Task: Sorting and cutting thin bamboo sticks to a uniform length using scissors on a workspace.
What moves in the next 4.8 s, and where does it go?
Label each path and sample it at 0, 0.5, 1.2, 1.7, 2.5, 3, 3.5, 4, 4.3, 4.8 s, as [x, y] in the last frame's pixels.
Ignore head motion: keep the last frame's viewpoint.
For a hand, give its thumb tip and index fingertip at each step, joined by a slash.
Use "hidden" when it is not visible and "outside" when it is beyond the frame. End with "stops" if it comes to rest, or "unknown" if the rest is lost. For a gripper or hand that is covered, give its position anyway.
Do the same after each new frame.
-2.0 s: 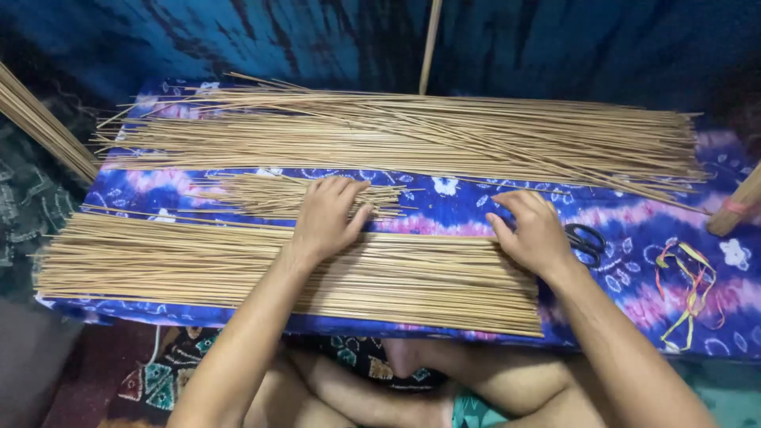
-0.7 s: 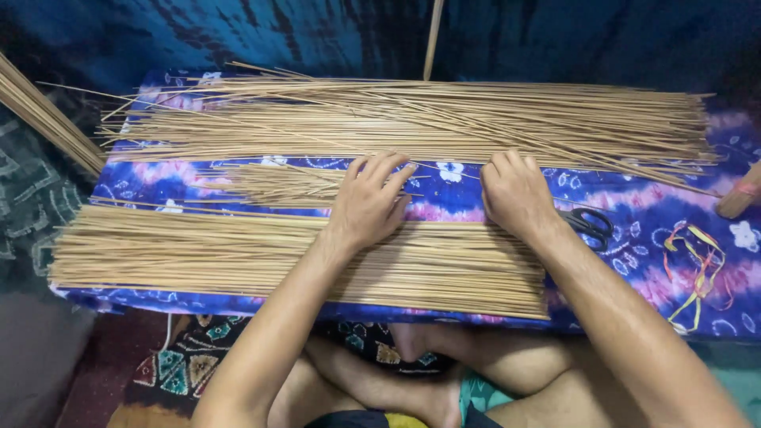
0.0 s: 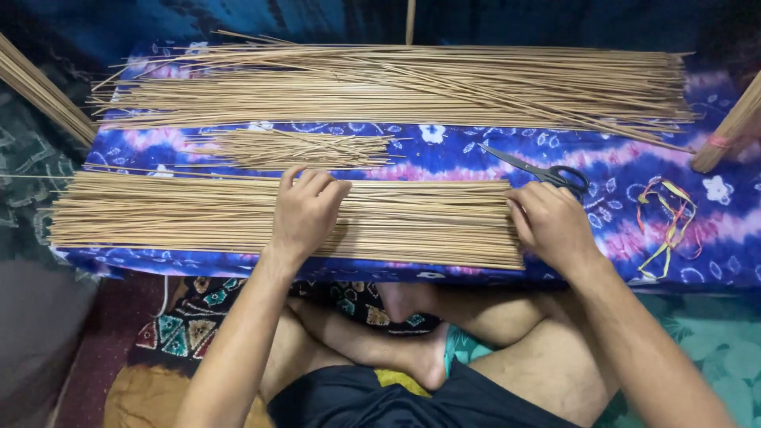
thin bamboo stick: [256, 182] [256, 184] [270, 186] [284, 190] [287, 189] [290, 172] [289, 167] [287, 168] [285, 165] [282, 192]
left hand: [342, 189]/[349, 186] [401, 189]/[400, 191] [411, 201]/[403, 203] [411, 211]/[413, 202] [407, 209]/[412, 200] [401, 194]/[405, 186] [403, 186]/[407, 177] [400, 186]/[401, 184] [405, 181]/[400, 178] [407, 197]/[409, 194]
right hand: [511, 205]/[510, 199] [507, 202]/[504, 193] [510, 210]/[507, 203] [517, 211]/[515, 207] [519, 210]/[517, 206] [519, 193]/[516, 187] [517, 189]/[513, 183] [514, 190]/[512, 185] [516, 186]/[513, 179] [527, 195]/[524, 185]

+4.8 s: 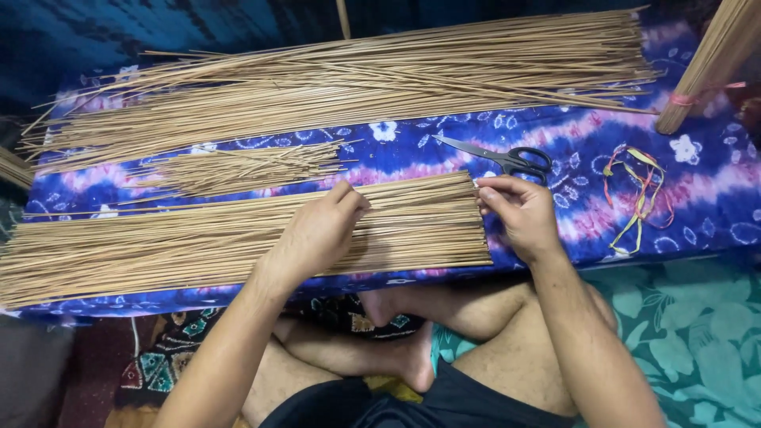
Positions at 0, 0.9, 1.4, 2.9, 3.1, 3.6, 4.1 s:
thin bamboo stick: [220, 231] [242, 274] [205, 291] [433, 257] [431, 257] [427, 265] [403, 248]
left hand: [356, 215]/[358, 212] [370, 232]/[380, 239] [363, 252]/[362, 258] [349, 252]/[345, 254] [359, 256]/[351, 259] [375, 254]/[366, 259] [306, 230]/[295, 218]
right hand: [484, 192]/[480, 181] [483, 202]/[496, 178] [423, 248]/[422, 223] [408, 265]/[404, 257] [412, 263]/[405, 258] [401, 269]/[397, 262] [428, 255]/[419, 265]

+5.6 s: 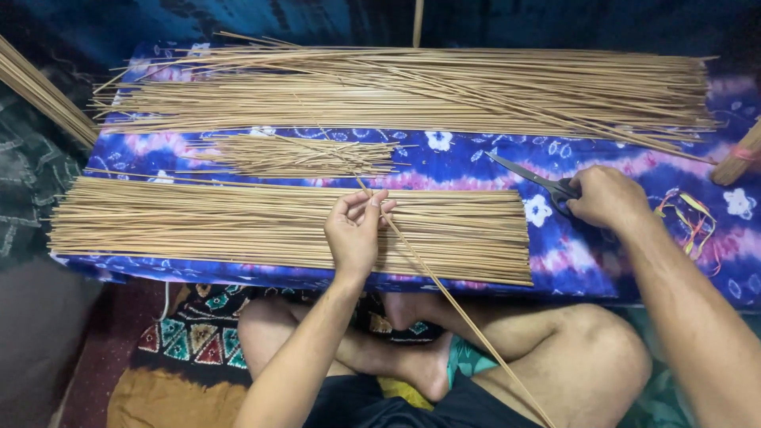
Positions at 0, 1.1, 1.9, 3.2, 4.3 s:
black-handled scissors: [554, 188] [412, 183] [414, 188] [518, 172] [518, 172]
thin bamboo stick: [419, 260] [417, 269] [415, 269] [463, 286] [589, 275]
left hand: [375, 203]/[370, 199] [377, 206]/[375, 197] [380, 216]/[380, 204] [363, 198]/[358, 193] [411, 240]/[414, 238]
right hand: [578, 208]/[576, 194] [412, 211]/[451, 193] [416, 216]/[451, 193] [458, 200]/[459, 212] [433, 250]/[434, 253]

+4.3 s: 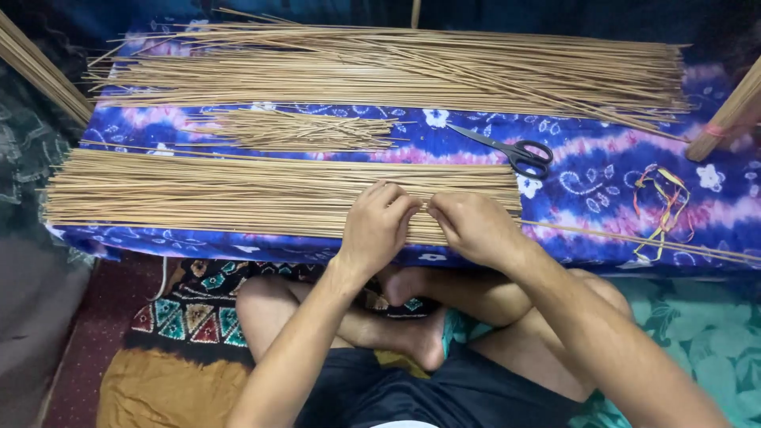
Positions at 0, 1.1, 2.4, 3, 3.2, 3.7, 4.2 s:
thin bamboo stick: [583, 232] [351, 198] [313, 162] hidden hidden hidden hidden
left hand: [415, 205]/[418, 204] [372, 198]/[375, 197] [388, 178]/[387, 177] [393, 180]/[393, 164] [390, 186]/[388, 163] [347, 166]/[345, 152] [269, 113]/[279, 106]
right hand: [436, 214]/[437, 218] [487, 215]/[486, 214] [522, 193]/[524, 181] [535, 189]/[531, 179] [527, 199]/[528, 180] [485, 176]/[486, 163] [354, 138]/[356, 127]

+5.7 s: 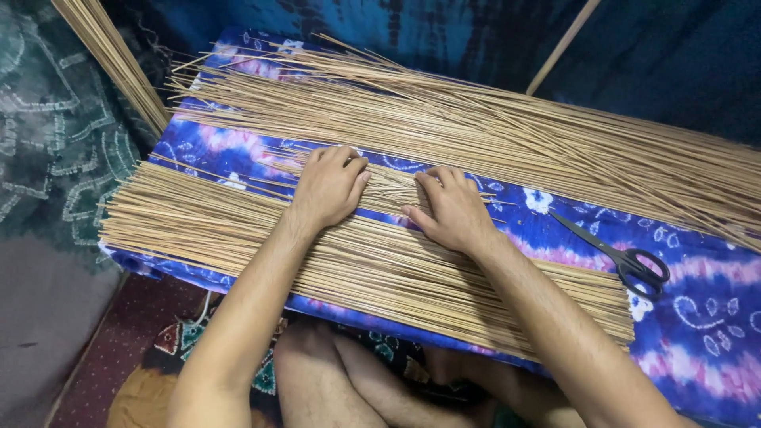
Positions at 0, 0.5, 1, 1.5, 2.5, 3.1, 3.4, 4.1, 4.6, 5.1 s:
thin bamboo stick: hidden hidden hidden hidden [540, 196] [462, 273] [376, 262] [336, 256] [385, 258] [393, 254]
left hand: [368, 175]/[366, 165] [422, 159]/[421, 163] [430, 160]/[429, 160] [495, 144]/[497, 138] [494, 185]/[497, 190] [516, 295]/[524, 302] [447, 276]/[452, 281] [517, 301]/[520, 299] [516, 294]/[517, 295] [510, 290]/[509, 287]
right hand: [410, 212]/[418, 178] [484, 202]/[486, 186] [516, 212]/[521, 198] [575, 182]/[579, 174] [625, 223]/[619, 218] [588, 318]/[582, 307] [668, 347]/[663, 337] [622, 340]/[614, 318] [639, 330]/[642, 325] [645, 326]/[649, 323]

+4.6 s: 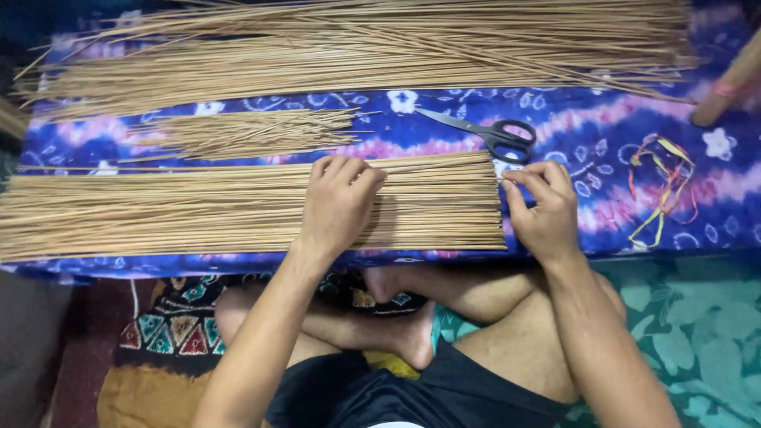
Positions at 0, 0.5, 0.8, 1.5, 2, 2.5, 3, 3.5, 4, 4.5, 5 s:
thin bamboo stick: [244, 178] [255, 173] [265, 176] [244, 166] [240, 164] [229, 152] [262, 214] [267, 224] [232, 231] [245, 228] [291, 214]
left hand: [381, 179]/[381, 179] [385, 180]/[380, 177] [375, 177]/[373, 170] [380, 174]/[375, 170] [379, 183]/[373, 177] [384, 169]/[377, 166] [393, 198]/[396, 197] [400, 205]/[402, 210] [402, 215]/[398, 217] [402, 217]/[398, 224] [380, 214]/[373, 218]
right hand: [507, 181]/[505, 175] [513, 176]/[512, 172] [510, 176]/[510, 171] [508, 179]/[508, 172] [508, 174]/[507, 170] [517, 178]/[521, 166] [534, 181]/[545, 163] [534, 188]/[552, 163] [484, 212]/[495, 167] [428, 221]/[430, 225] [440, 226]/[441, 219]

